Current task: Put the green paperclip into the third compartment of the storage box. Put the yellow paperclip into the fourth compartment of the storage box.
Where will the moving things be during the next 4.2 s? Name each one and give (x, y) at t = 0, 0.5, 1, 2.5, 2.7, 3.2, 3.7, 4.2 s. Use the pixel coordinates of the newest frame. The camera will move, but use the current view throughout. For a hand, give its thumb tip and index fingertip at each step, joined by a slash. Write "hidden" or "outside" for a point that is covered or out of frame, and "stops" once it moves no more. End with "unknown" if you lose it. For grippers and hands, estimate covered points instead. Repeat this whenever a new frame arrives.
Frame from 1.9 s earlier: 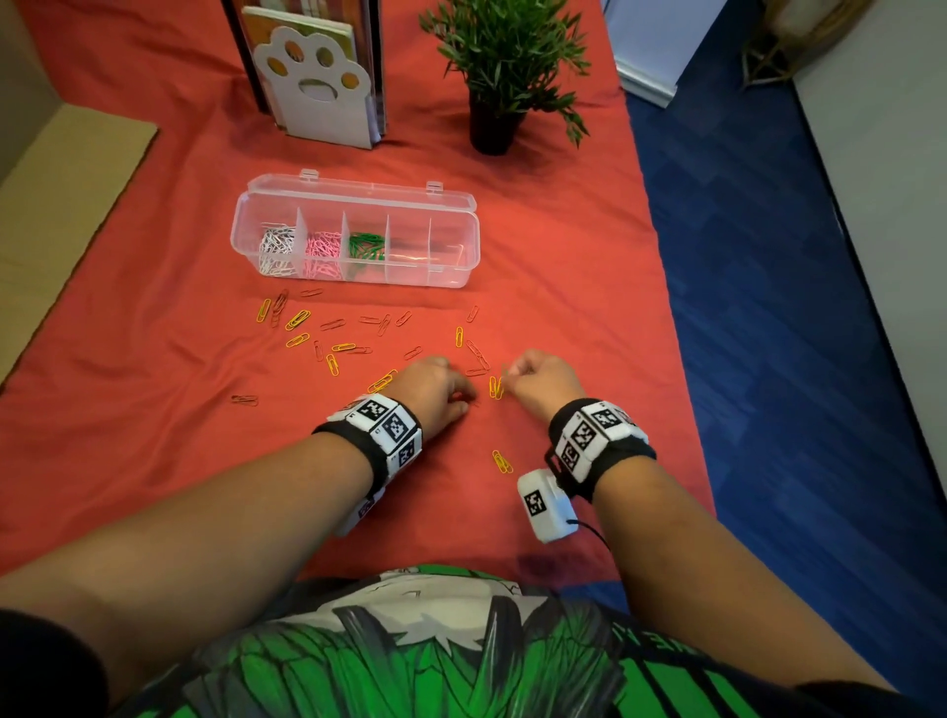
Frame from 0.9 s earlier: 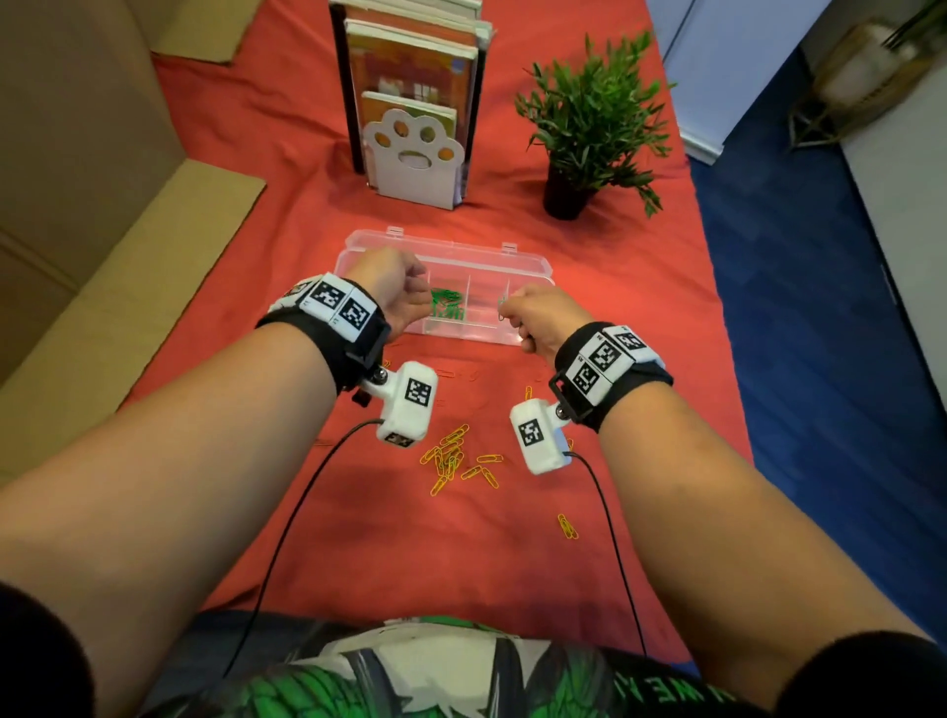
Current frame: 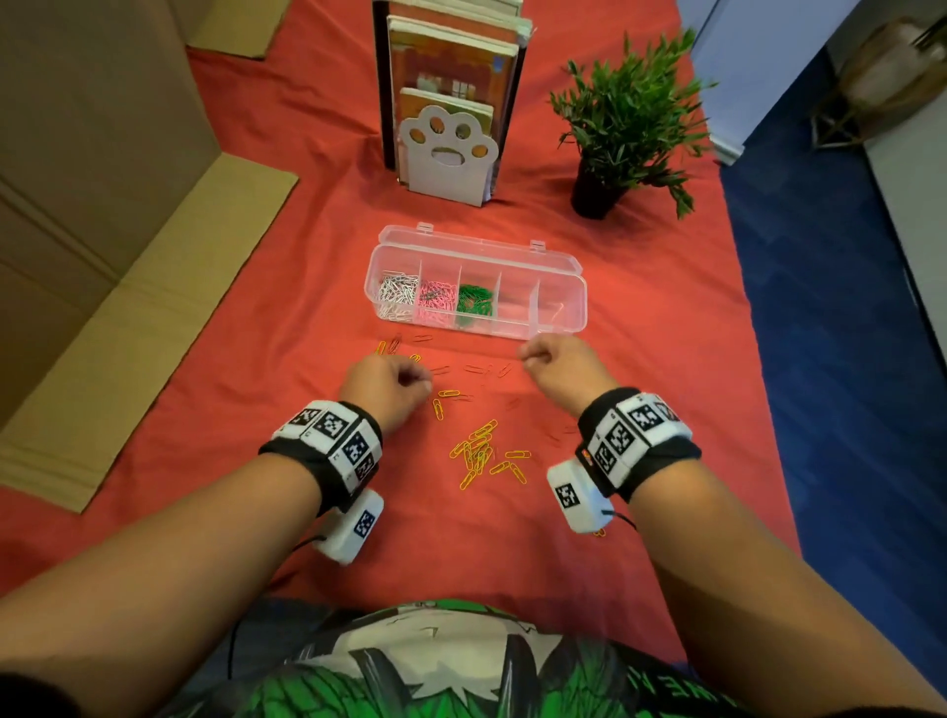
bunch of yellow paperclips: (475, 452) (475, 452) (475, 452) (475, 452) (475, 452) (440, 432) hidden hidden
bunch of yellow paperclips: (512, 465) (512, 465) (512, 465) hidden (526, 440) (554, 462) (541, 450) (529, 437)
left hand: (430, 386)/(432, 385) (422, 288)/(415, 284) (427, 289)/(430, 291) (464, 458)/(459, 452) (456, 449)/(457, 447) (432, 433)/(448, 427) (445, 436)/(464, 432) (462, 446)/(456, 445)
right hand: (531, 361)/(512, 360) (526, 366)/(521, 306) (518, 374)/(520, 312) (536, 460)/(518, 446) (531, 442)/(520, 438) (532, 436)/(524, 432) (500, 463)/(517, 444) (517, 417)/(513, 414)

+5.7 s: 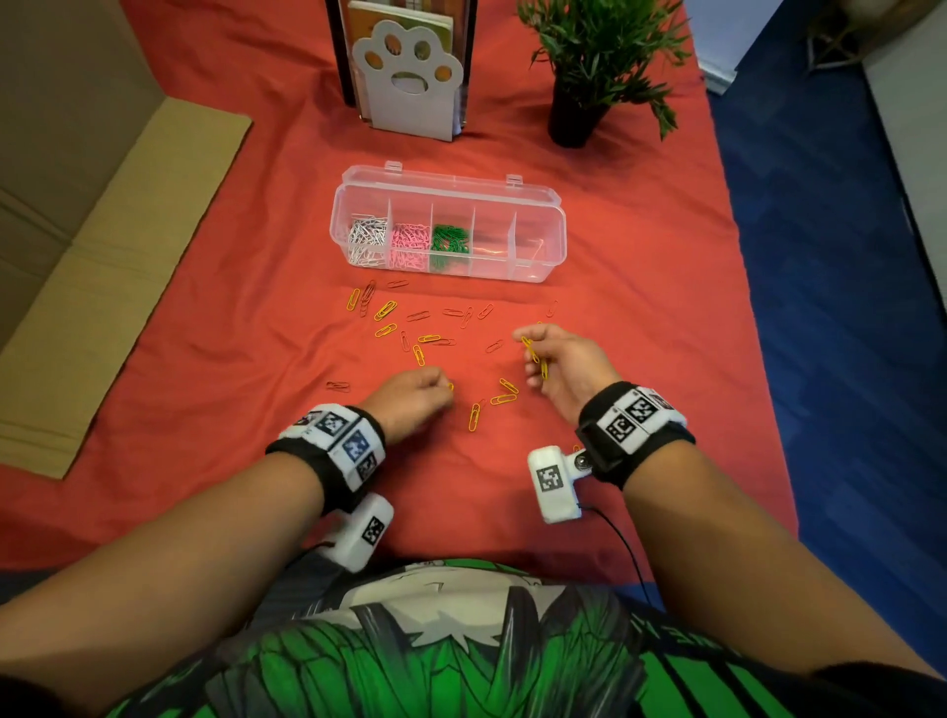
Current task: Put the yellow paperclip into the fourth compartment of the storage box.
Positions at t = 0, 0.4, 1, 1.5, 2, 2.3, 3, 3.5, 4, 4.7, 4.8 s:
bunch of yellow paperclips: hidden (446, 389) hidden hidden hidden hidden hidden hidden hidden (422, 379) (409, 372)
bunch of yellow paperclips: (536, 358) (547, 399) (532, 387) (520, 378) (592, 399) (600, 401) (618, 406) (609, 386) (600, 365) (544, 350) (538, 347)
left hand: (455, 404)/(444, 403) (447, 379)/(454, 390) (489, 405)/(462, 412) (478, 399)/(466, 407) (478, 389)/(493, 361) (513, 377)/(506, 389) (514, 386)/(516, 387) (538, 376)/(534, 391) (532, 408)/(530, 407) (433, 341)/(459, 354) (415, 335)/(446, 349)
right hand: (532, 352)/(515, 337) (528, 380)/(519, 374) (534, 375)/(526, 378) (529, 382)/(524, 386) (590, 382)/(583, 381) (571, 431)/(587, 430) (613, 391)/(608, 382) (581, 363)/(600, 373) (592, 355)/(600, 351) (540, 319)/(522, 326) (533, 324)/(519, 322)

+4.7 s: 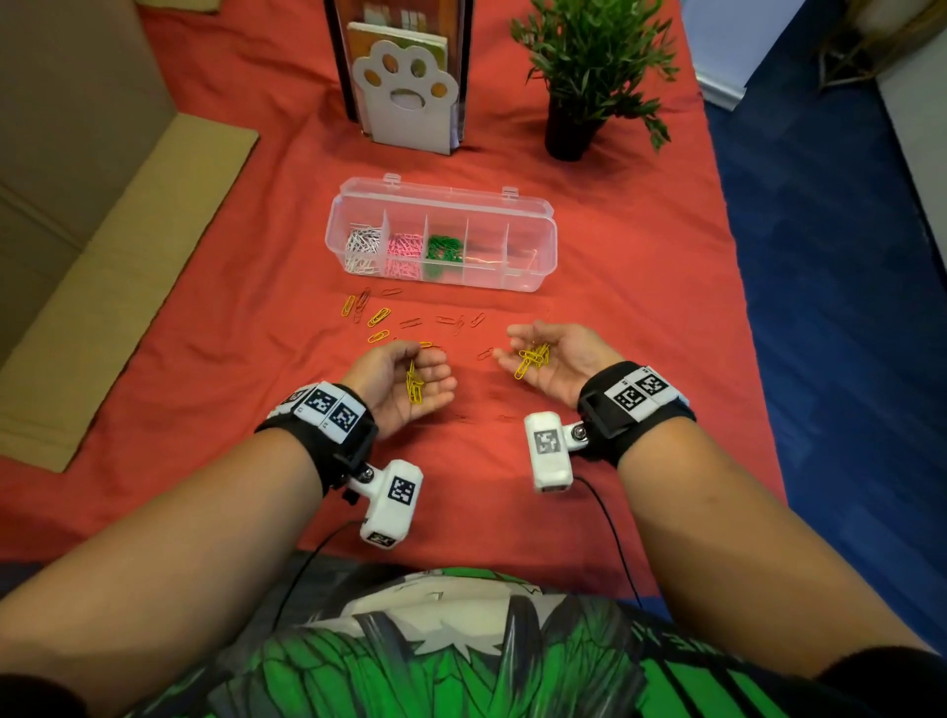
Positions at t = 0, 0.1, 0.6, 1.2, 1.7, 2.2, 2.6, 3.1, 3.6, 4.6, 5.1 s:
bunch of yellow paperclips: (413, 385) (401, 378) hidden hidden (359, 330) (461, 241) (483, 254) stops
bunch of yellow paperclips: (533, 358) (527, 355) hidden hidden (510, 337) (543, 325) (547, 287) (513, 269) (480, 253) stops
few yellow paperclips: hidden hidden (346, 303) (346, 303) (346, 303) (346, 303) (346, 303) (346, 303) (348, 299) (377, 312) (422, 281)
few yellow paperclips: (415, 352) (415, 352) (415, 352) (415, 352) (415, 352) (415, 352) (415, 352) (415, 352) (415, 352) (491, 319) (534, 300)
left hand: (420, 347)/(445, 360) (403, 341)/(432, 354) (361, 331)/(365, 331) (371, 330)/(369, 343) (341, 297)/(362, 295) (461, 207)/(453, 204) (449, 208)/(447, 196) (313, 290)/(321, 284) (348, 300)/(355, 289) (373, 296)/(375, 303) (421, 293)/(420, 278)
right hand: (527, 327)/(509, 333) (521, 332)/(505, 329) (527, 327)/(545, 317) (523, 348)/(524, 328) (495, 328)/(486, 314) (538, 296)/(526, 284) (545, 271)/(533, 247) (466, 231)/(442, 223) (428, 344)/(415, 331) (436, 352)/(431, 359) (526, 284)/(519, 280)

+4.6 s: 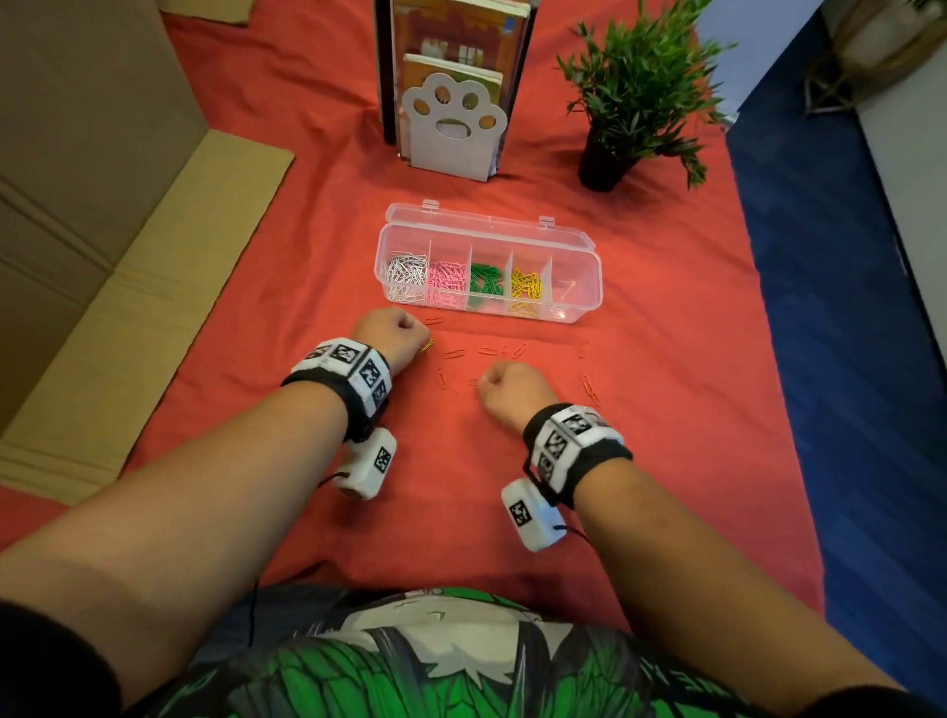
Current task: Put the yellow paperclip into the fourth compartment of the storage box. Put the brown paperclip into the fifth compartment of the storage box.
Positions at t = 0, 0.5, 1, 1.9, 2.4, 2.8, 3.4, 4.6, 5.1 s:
few yellow paperclips: (426, 345) (477, 317) (539, 283) hidden hidden hidden hidden hidden hidden
few yellow paperclips: (542, 355) (589, 338) hidden hidden hidden hidden hidden hidden hidden
left hand: (423, 329)/(425, 336) (475, 328)/(478, 315) (506, 272)/(518, 265) (380, 428)/(380, 414) (434, 386)/(431, 390) (444, 362)/(427, 380) (454, 386)/(452, 386) (484, 380)/(474, 375) (447, 348)/(459, 336)
right hand: (486, 386)/(479, 392) (582, 323)/(578, 320) (618, 310)/(600, 299) (512, 455)/(515, 425) (554, 423)/(540, 419) (559, 449)/(556, 437) (580, 422)/(576, 419) (580, 380)/(568, 370) (536, 341)/(536, 346)

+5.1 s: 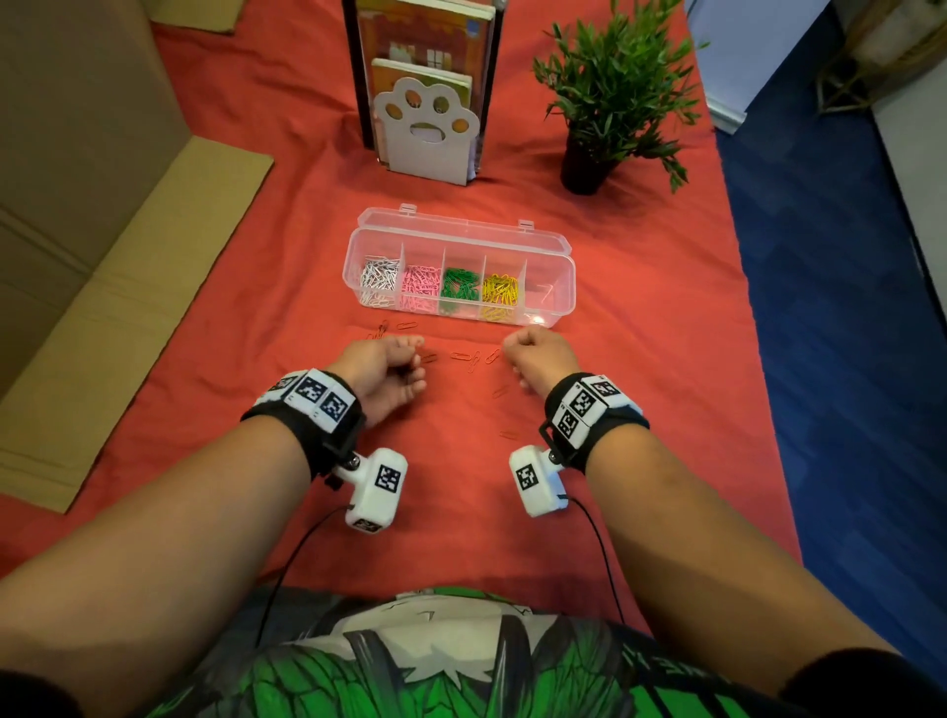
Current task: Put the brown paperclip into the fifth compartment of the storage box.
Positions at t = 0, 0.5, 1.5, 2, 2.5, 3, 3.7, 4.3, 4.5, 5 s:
left hand: (412, 353)/(423, 341) (419, 349)/(413, 344) (462, 343)/(470, 355) (451, 360)/(449, 364) (481, 329)/(481, 353) (483, 376)/(474, 381) (387, 333)/(382, 338) (370, 322)/(372, 337) (337, 335)/(344, 333) (360, 332)/(346, 335)
right hand: (506, 347)/(504, 351) (469, 364)/(469, 341) (503, 394)/(506, 387) (520, 418)/(518, 412) (520, 421)/(519, 426) (583, 391)/(577, 395) (528, 377)/(530, 370) (451, 348)/(440, 347) (425, 336)/(415, 318) (417, 341)/(420, 331)

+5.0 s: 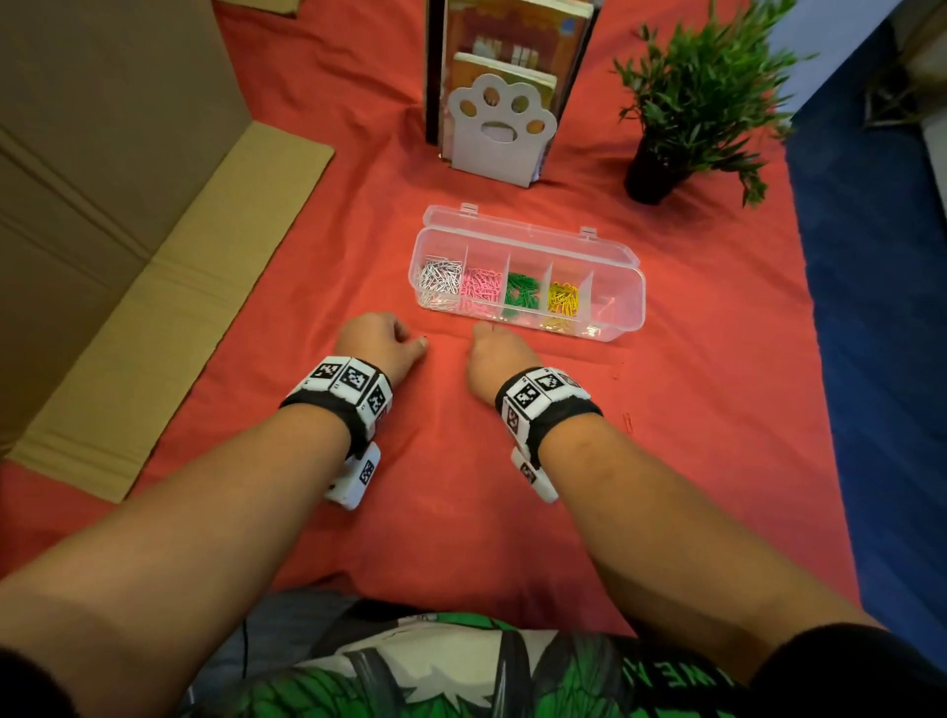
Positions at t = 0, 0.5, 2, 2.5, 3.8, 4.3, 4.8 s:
left hand: (422, 336)/(406, 338) (441, 346)/(424, 345) (599, 294)/(616, 283) (550, 391)/(555, 382) (613, 420)/(617, 423) (599, 425)/(589, 426) (585, 400)/(586, 384)
right hand: (479, 348)/(480, 337) (590, 396)/(582, 378) (669, 312)/(673, 318) (672, 319)/(648, 298) (656, 470)/(657, 442) (654, 425)/(655, 424) (640, 432)/(640, 404)

